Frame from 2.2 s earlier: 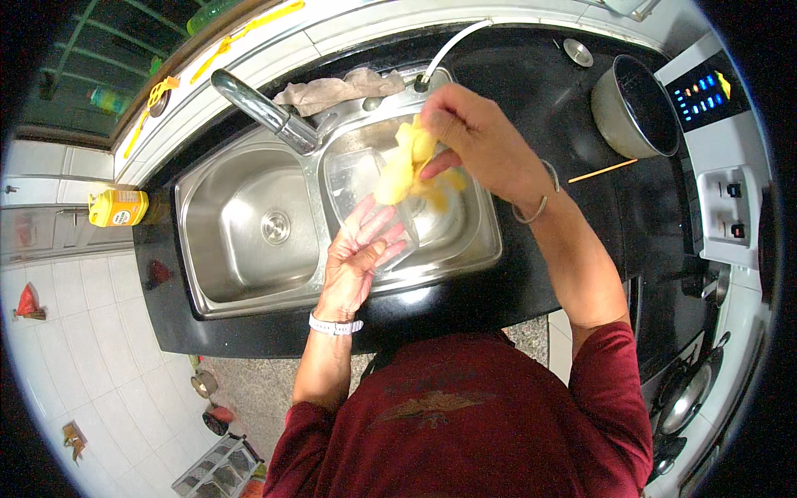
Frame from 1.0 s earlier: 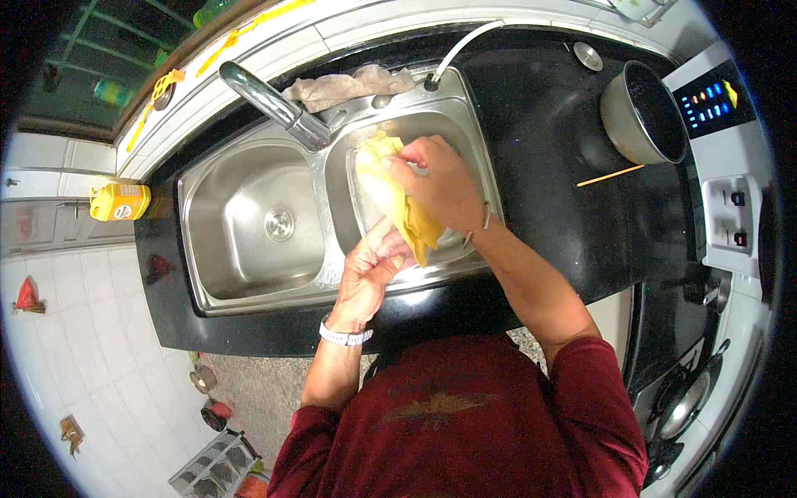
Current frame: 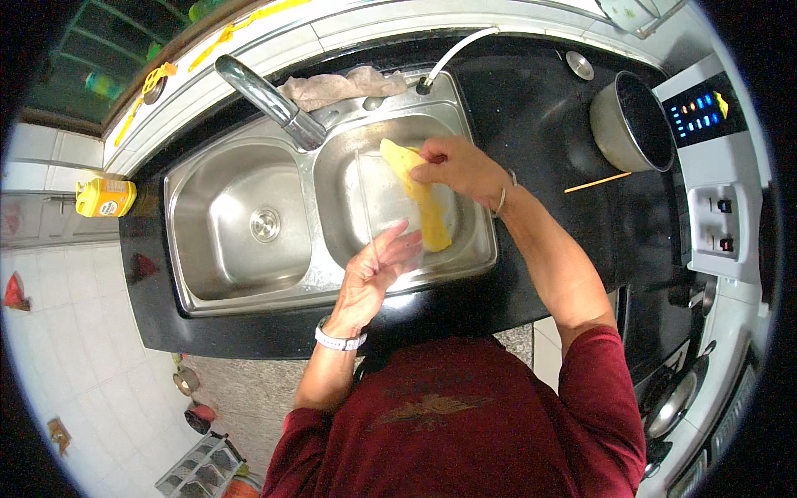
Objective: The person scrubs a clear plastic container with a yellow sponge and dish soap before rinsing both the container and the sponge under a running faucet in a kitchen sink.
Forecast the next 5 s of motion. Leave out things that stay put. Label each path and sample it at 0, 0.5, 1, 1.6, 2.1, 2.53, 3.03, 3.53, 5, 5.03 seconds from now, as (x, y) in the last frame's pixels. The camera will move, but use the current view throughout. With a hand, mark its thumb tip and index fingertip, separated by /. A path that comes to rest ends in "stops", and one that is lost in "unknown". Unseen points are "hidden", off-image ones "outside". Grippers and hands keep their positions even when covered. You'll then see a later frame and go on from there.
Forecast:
clear plastic container: (389, 212) (387, 214) (388, 213) (398, 220) (388, 218) (365, 231) (350, 230) (378, 223) (334, 233) (330, 235)
yellow sponge cloth: (420, 193) (447, 153) (377, 203) (372, 188) (363, 207) (356, 202) (348, 200) (352, 183) (365, 237) (353, 243)
left hand: (404, 270)/(402, 223) (400, 263)/(397, 215) (387, 256)/(386, 224) (402, 269)/(405, 233) (381, 253)/(385, 228) (377, 253)/(374, 231) (354, 247)/(368, 235) (385, 283)/(389, 254) (322, 264)/(319, 231) (319, 268)/(317, 233)
right hand: (417, 170)/(421, 168) (448, 121)/(456, 120) (402, 246)/(394, 231) (364, 211)/(366, 185) (353, 232)/(363, 195) (343, 249)/(348, 208) (335, 245)/(338, 203) (341, 221)/(348, 194) (342, 259)/(335, 229) (337, 270)/(329, 238)

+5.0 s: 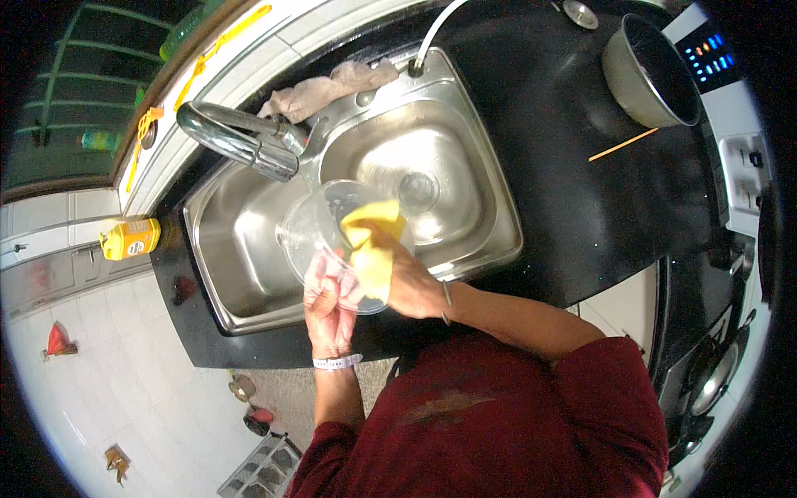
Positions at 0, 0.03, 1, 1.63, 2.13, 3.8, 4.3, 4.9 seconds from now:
clear plastic container: (342, 244) (340, 247) (336, 255) (329, 243) (371, 235) (389, 228) (387, 204) (393, 168)
yellow sponge cloth: (375, 243) (363, 252) (341, 225) (392, 249) (355, 216) (379, 184) (419, 193) (448, 211)
left hand: (333, 280)/(329, 243) (331, 283)/(327, 245) (329, 293)/(328, 279) (332, 286)/(331, 271) (393, 284)/(400, 273) (396, 279)/(400, 260) (402, 275)/(416, 250) (377, 261)/(344, 235)
right hand: (355, 269)/(343, 240) (351, 281)/(337, 251) (347, 247)/(339, 223) (381, 266)/(372, 244) (354, 235)/(355, 215) (363, 206)/(357, 189) (417, 151)/(407, 164) (439, 181)/(446, 188)

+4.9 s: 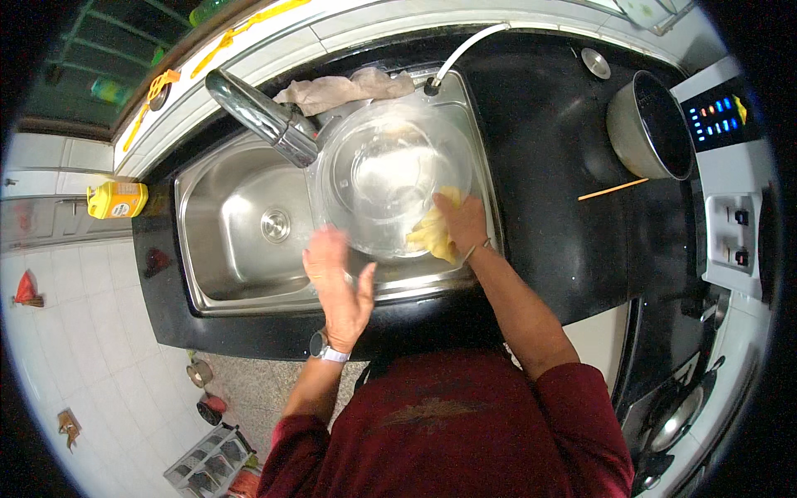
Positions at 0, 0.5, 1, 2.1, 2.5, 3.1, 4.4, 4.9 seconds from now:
clear plastic container: (392, 178) (370, 190) (363, 195) (396, 205) (395, 206) (390, 192) (408, 192) (405, 189)
yellow sponge cloth: (437, 228) (449, 194) (399, 221) (407, 260) (405, 256) (405, 248) (411, 238) (439, 208)
left hand: (366, 263)/(341, 232) (358, 248)/(324, 224) (364, 246)/(343, 222) (383, 252)/(365, 233) (382, 250)/(369, 230) (377, 241)/(369, 223) (383, 224)/(379, 210) (380, 220)/(370, 207)
right hand: (434, 198)/(439, 205) (438, 215)/(434, 205) (402, 251)/(391, 239) (382, 146)/(367, 125) (367, 131)/(341, 120) (373, 212)/(360, 194) (423, 247)/(414, 243) (432, 238)/(428, 232)

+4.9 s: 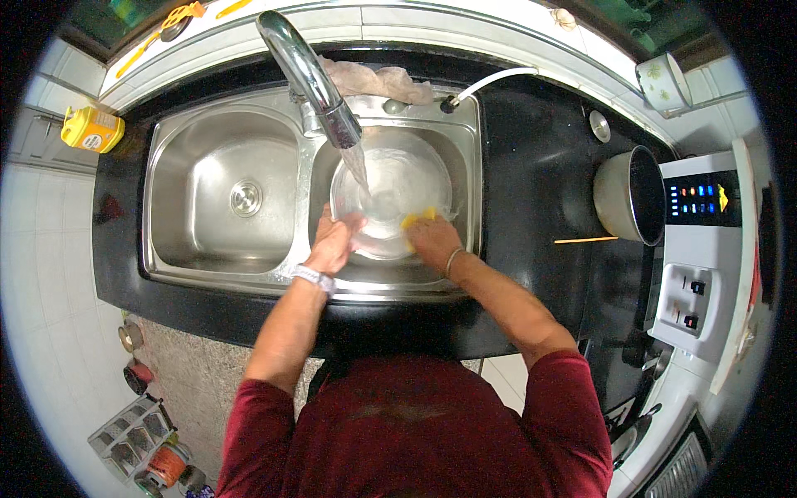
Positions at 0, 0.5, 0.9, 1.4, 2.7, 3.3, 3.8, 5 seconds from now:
clear plastic container: (390, 194) (390, 200) (386, 203) (382, 205) (384, 216) (377, 215) (382, 220) (379, 222)
yellow sponge cloth: (418, 220) (379, 245) (392, 247) (408, 251) (393, 168) (362, 190) (382, 180) (382, 186)
left hand: (359, 219)/(349, 204) (357, 236)/(348, 214) (358, 235)/(356, 215) (395, 206)/(381, 174) (383, 243)/(387, 218) (365, 234)/(375, 217) (380, 262)/(387, 235) (376, 253)/(379, 224)
right hand: (406, 248)/(402, 241) (386, 257)/(380, 252) (400, 258)/(389, 252) (399, 246)/(393, 235) (371, 192)/(377, 186) (358, 211)/(359, 196) (365, 193)/(371, 190) (371, 204)/(371, 196)

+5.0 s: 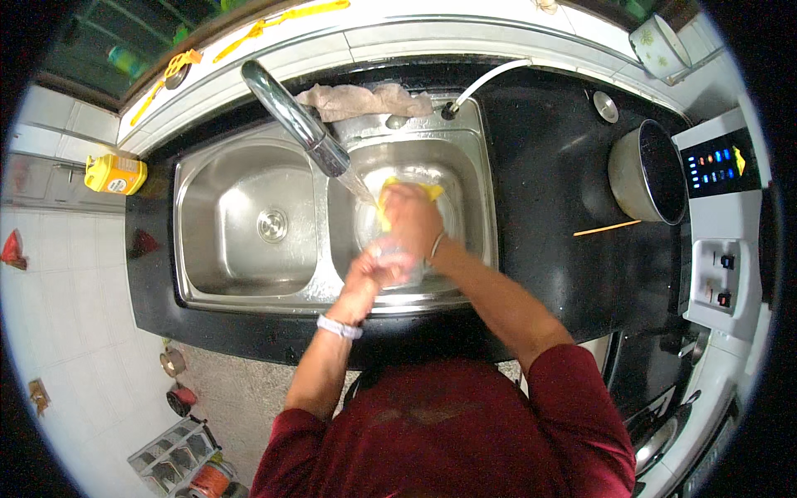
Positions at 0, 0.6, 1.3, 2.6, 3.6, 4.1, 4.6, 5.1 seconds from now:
clear plastic container: (398, 234) (392, 230) (368, 238) (353, 238) (366, 238) (384, 224) (378, 234) (392, 232)
yellow sponge cloth: (398, 199) (381, 215) (363, 224) (350, 216) (362, 200) (406, 215) (398, 222) (397, 201)
left hand: (398, 264)/(399, 237) (395, 254)/(395, 229) (350, 262)/(348, 232) (337, 264)/(338, 241) (341, 259)/(343, 235) (395, 241)/(397, 215) (388, 249)/(384, 221) (388, 270)/(395, 249)
right hand: (389, 218)/(389, 210) (378, 224)/(380, 214) (369, 234)/(365, 215) (349, 233)/(346, 214) (355, 213)/(353, 203) (395, 235)/(403, 200) (369, 252)/(374, 222) (383, 212)/(388, 204)

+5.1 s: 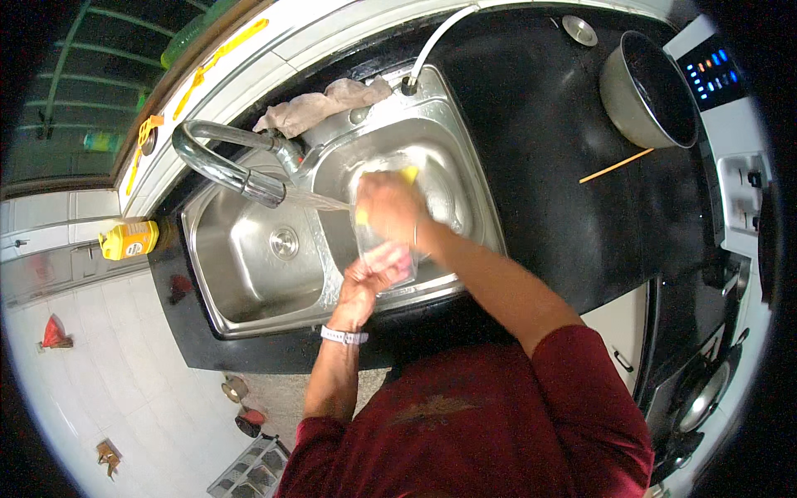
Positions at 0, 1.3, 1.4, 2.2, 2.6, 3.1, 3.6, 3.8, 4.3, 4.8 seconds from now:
clear plastic container: (384, 227) (381, 234) (378, 234) (394, 211) (381, 213) (383, 212) (373, 205) (386, 211) (389, 208) (386, 215)
yellow sponge cloth: (384, 193) (387, 192) (383, 198) (443, 219) (446, 195) (417, 201) (411, 220) (405, 242) (426, 216) (391, 232)
left hand: (389, 265)/(392, 243) (387, 259)/(383, 233) (382, 251)/(377, 225) (390, 270)/(360, 240) (364, 265)/(337, 242) (359, 267)/(335, 238) (361, 260)/(334, 232) (367, 268)/(345, 234) (367, 258)/(340, 229) (373, 274)/(345, 237)
right hand: (372, 208)/(377, 198) (370, 215)/(373, 211) (364, 222)/(365, 214) (442, 218)/(436, 213) (439, 202)/(441, 191) (416, 232)/(399, 222) (408, 247)/(409, 245) (414, 257)/(415, 253) (426, 237)/(422, 235) (399, 252)/(391, 237)

